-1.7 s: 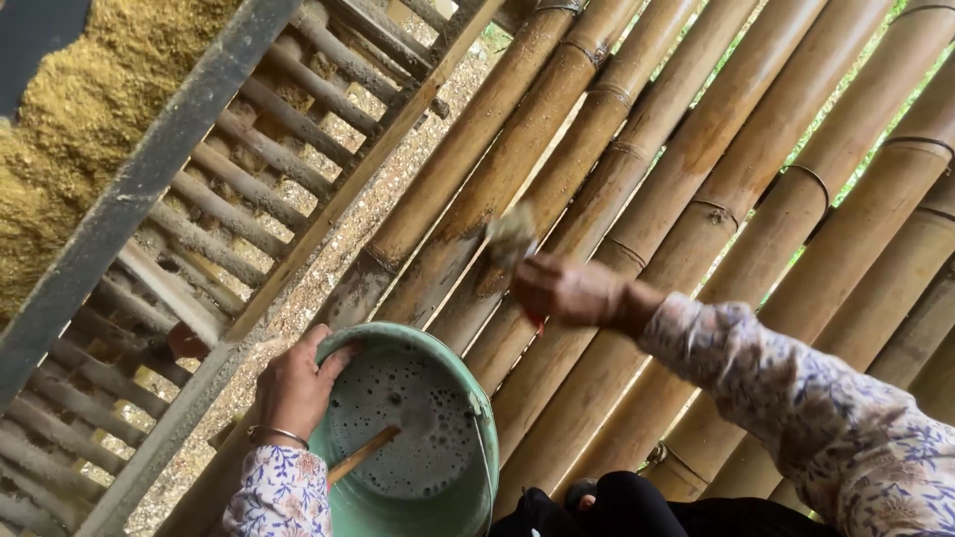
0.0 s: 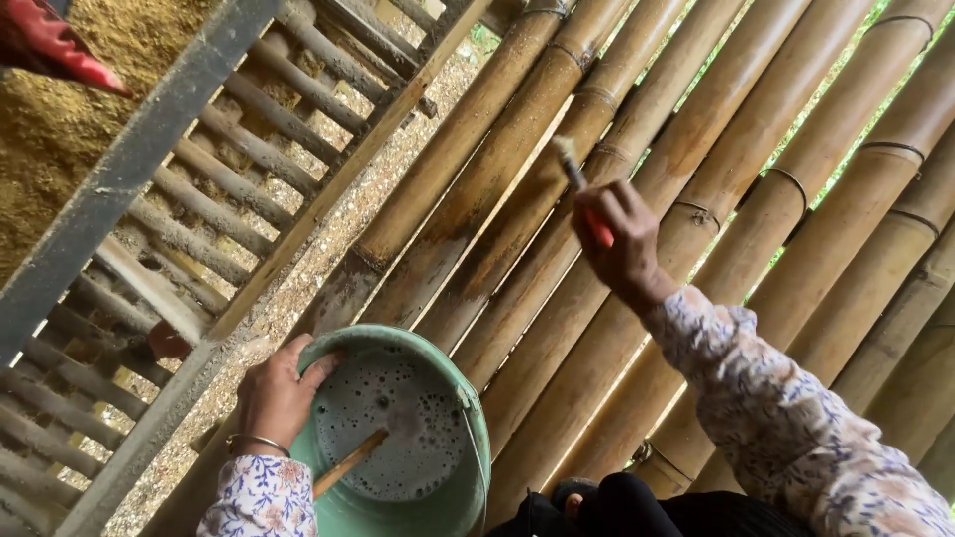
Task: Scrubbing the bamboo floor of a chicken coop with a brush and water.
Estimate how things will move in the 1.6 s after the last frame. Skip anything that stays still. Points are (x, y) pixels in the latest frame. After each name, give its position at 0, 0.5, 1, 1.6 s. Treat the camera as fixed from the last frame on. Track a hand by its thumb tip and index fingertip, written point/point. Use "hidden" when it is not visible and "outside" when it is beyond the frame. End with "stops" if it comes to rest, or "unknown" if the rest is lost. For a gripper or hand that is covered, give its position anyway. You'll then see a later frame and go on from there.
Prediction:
red-handled brush: (579, 185) (588, 199) (561, 226) (552, 225)
left hand: (333, 359)/(309, 337) (330, 365)/(308, 345) (332, 368)/(303, 346) (321, 391)/(295, 373)
right hand: (574, 202)/(581, 209) (591, 215)/(592, 227) (575, 231)/(546, 220) (544, 252)/(550, 255)

